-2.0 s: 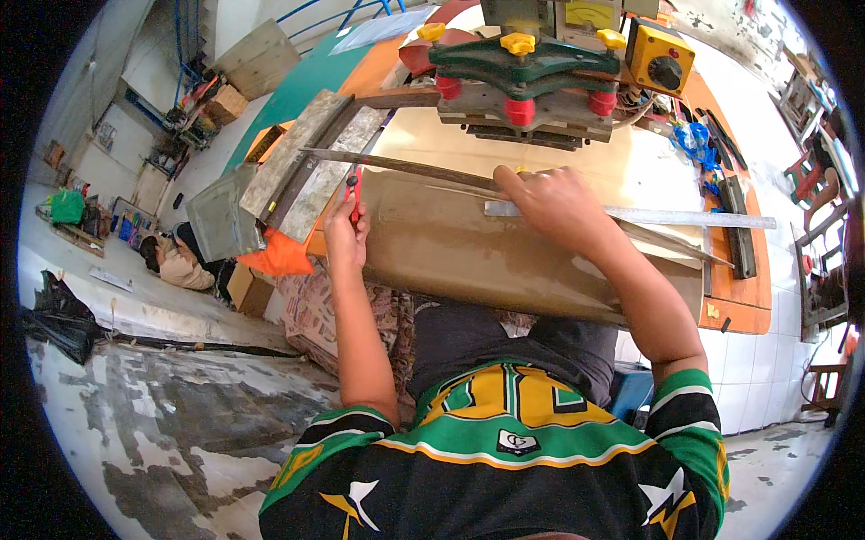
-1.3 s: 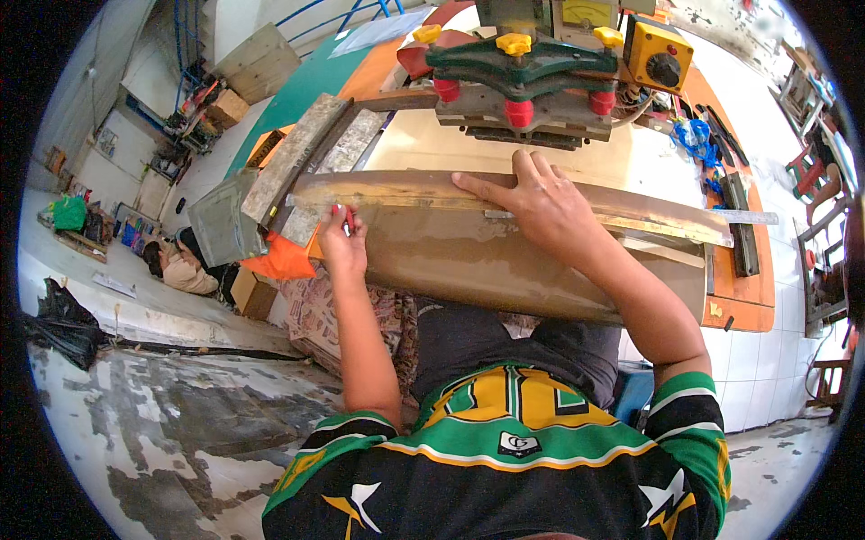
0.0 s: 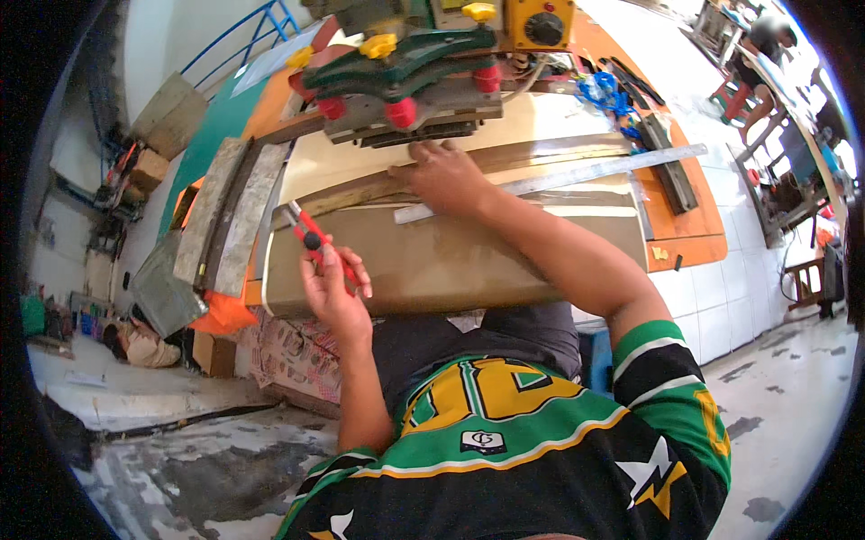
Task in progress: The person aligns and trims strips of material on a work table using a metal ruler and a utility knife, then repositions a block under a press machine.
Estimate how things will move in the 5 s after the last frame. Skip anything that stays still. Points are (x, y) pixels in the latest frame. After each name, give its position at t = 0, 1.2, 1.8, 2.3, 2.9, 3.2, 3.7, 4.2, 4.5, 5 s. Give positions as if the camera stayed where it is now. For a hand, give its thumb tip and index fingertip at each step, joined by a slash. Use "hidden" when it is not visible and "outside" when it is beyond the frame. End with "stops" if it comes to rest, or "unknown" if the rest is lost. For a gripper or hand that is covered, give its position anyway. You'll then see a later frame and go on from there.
red utility knife: (318, 244) (336, 228) (335, 227) (336, 226) (352, 218) (357, 216) (360, 216) (365, 225) (361, 218) (356, 211)
long metal ruler: (560, 180) (560, 180) (551, 179) (569, 166) (509, 186) stops
rectangular metal die block with handwritten label: (668, 163) (668, 163) (668, 159) (693, 136) (743, 122) (725, 118) (512, 157) (426, 220) (432, 217) (435, 202)
left hand: (325, 250)/(328, 237) (331, 226)/(352, 227) (357, 224)/(357, 227) (357, 224)/(357, 227) (377, 224)/(376, 224) (381, 224)/(381, 224) (378, 227)/(378, 218) (400, 249)/(372, 212) (384, 238)/(379, 217) (370, 227)/(375, 212)
right hand: (414, 183)/(393, 164) (661, 139)/(680, 157) (670, 173)/(676, 170) (702, 154)/(697, 158) (726, 130)/(742, 141) (721, 125)/(708, 113) (542, 205)/(546, 134) (468, 196)/(451, 180) (466, 204)/(451, 178) (469, 227)/(449, 173)

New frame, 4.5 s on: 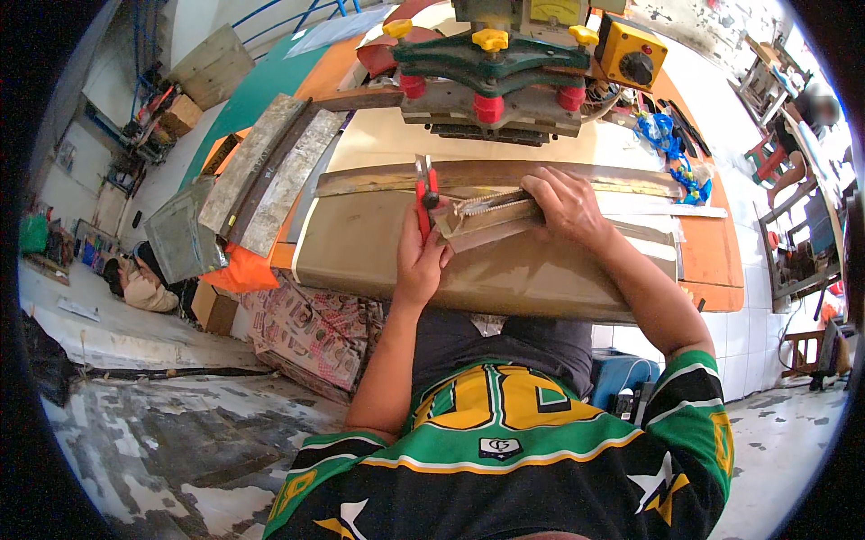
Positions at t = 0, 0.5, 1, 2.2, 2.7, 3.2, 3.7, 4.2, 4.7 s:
red utility knife: (426, 201) (420, 193) (424, 193) (442, 201) (436, 200) (436, 201) (388, 198) (400, 202) (425, 206)
rectangular metal die block with handwritten label: (504, 216) (508, 202) (563, 212) (498, 217) (543, 261) (529, 245) (518, 185) (516, 202) (520, 200)
left hand: (445, 226)/(442, 204) (432, 212)/(438, 198) (440, 214)/(442, 194) (446, 223)/(450, 205) (445, 224)/(451, 205) (446, 221)/(450, 207) (408, 211)/(412, 195) (398, 208)/(414, 199) (416, 217)/(434, 206)
right hand: (530, 211)/(524, 183) (525, 234)/(520, 177) (543, 229)/(548, 178) (522, 237)/(521, 200) (540, 243)/(537, 202) (534, 232)/(537, 189) (546, 213)/(547, 165) (551, 222)/(537, 181) (527, 232)/(528, 173)

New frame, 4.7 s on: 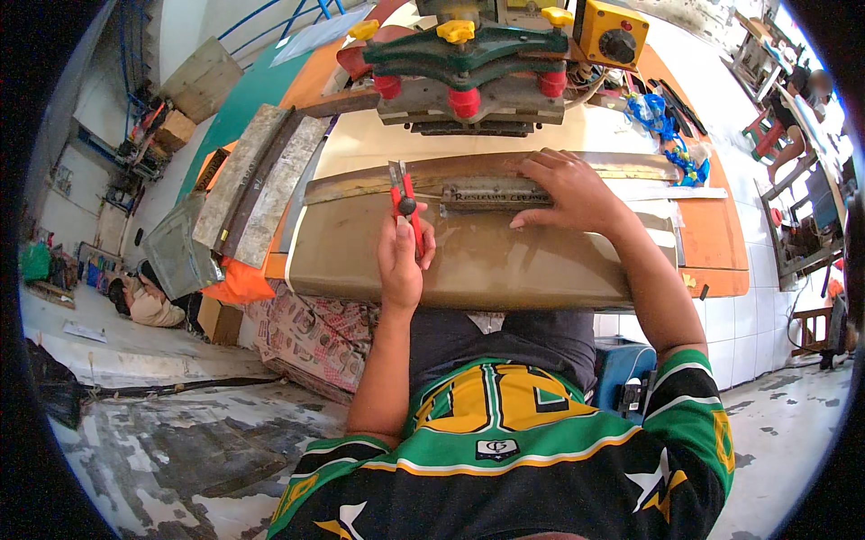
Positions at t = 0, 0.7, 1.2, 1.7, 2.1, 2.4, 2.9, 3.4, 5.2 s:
red utility knife: (408, 208) (434, 230) (420, 222) (488, 144) (493, 133) (490, 141) (489, 156) (484, 141) (506, 136)
rectangular metal die block with handwritten label: (506, 194) (517, 196) (517, 196) (517, 196) (517, 196) (517, 196) (517, 196) (517, 196) (524, 211)
left hand: (399, 219)/(419, 206) (402, 226)/(439, 232) (398, 232)/(443, 227) (427, 221)/(442, 213) (434, 221)/(448, 217) (433, 222)/(447, 221) (435, 222)/(450, 223) (435, 220)/(446, 220) (484, 233)/(479, 205)
right hand: (516, 226)/(514, 165) (475, 259)/(464, 225) (430, 239)/(421, 224) (493, 153)/(462, 154) (498, 141)/(490, 157) (494, 145)/(493, 165) (483, 149)/(490, 186) (489, 142)/(474, 161) (512, 142)/(516, 145)

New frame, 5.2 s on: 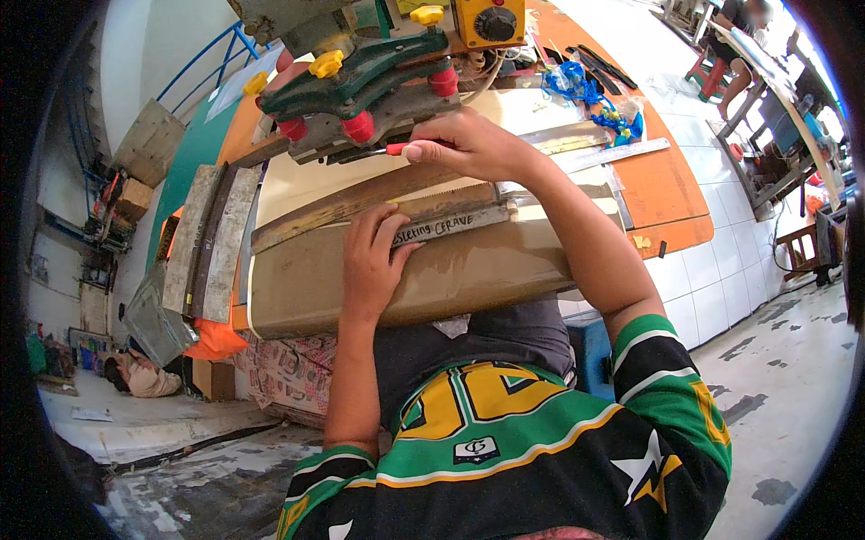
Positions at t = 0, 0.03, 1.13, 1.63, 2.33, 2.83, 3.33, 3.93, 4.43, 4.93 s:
red utility knife: (407, 148) (407, 148) (416, 148) (432, 121) (435, 121) (434, 124) (437, 128) (435, 126) (408, 159) (392, 195)
rectangular metal die block with handwritten label: (441, 217) (441, 217) (430, 216) (392, 181) (390, 169) (390, 168) (388, 163) stops
left hand: (416, 245)/(403, 220) (416, 245)/(404, 221) (417, 240)/(403, 214) (380, 201)/(368, 177) (383, 190)/(364, 167) (386, 186)/(367, 161) (383, 180)/(366, 158) (381, 179)/(362, 174) (331, 176)/(326, 174) (391, 193)/(370, 196)
right hand: (409, 155)/(423, 153) (409, 156)/(423, 154) (416, 153)/(436, 154) (424, 123)/(438, 125) (425, 128)/(434, 122) (426, 130)/(434, 126) (425, 132)/(437, 130) (440, 112)/(425, 145) (425, 123)/(396, 182) (407, 175)/(380, 211)

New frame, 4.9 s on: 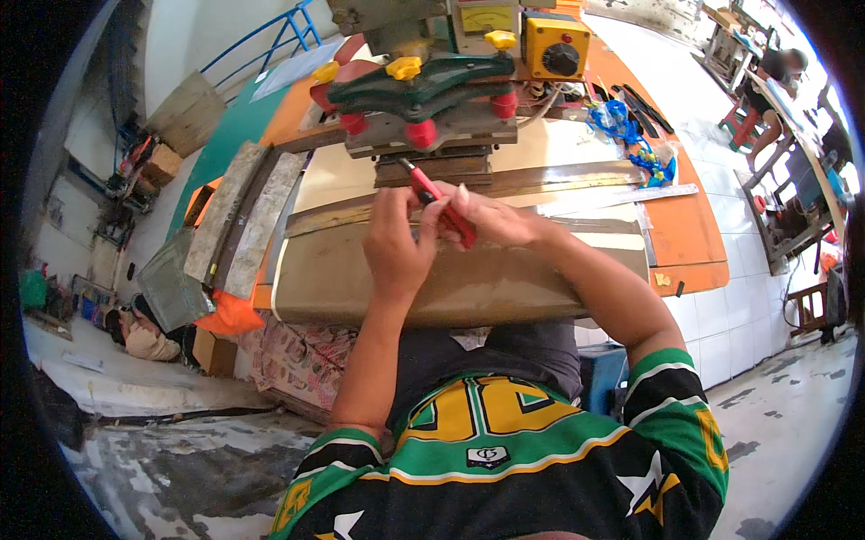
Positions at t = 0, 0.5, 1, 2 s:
red utility knife: (438, 202) (423, 219) (410, 217) (411, 224)
left hand: (438, 201)/(417, 201) (417, 207)/(407, 217) (403, 213)/(417, 202) (404, 213)/(397, 217)
right hand: (457, 186)/(422, 217) (425, 279)/(407, 229) (423, 264)/(411, 189) (422, 268)/(398, 225)

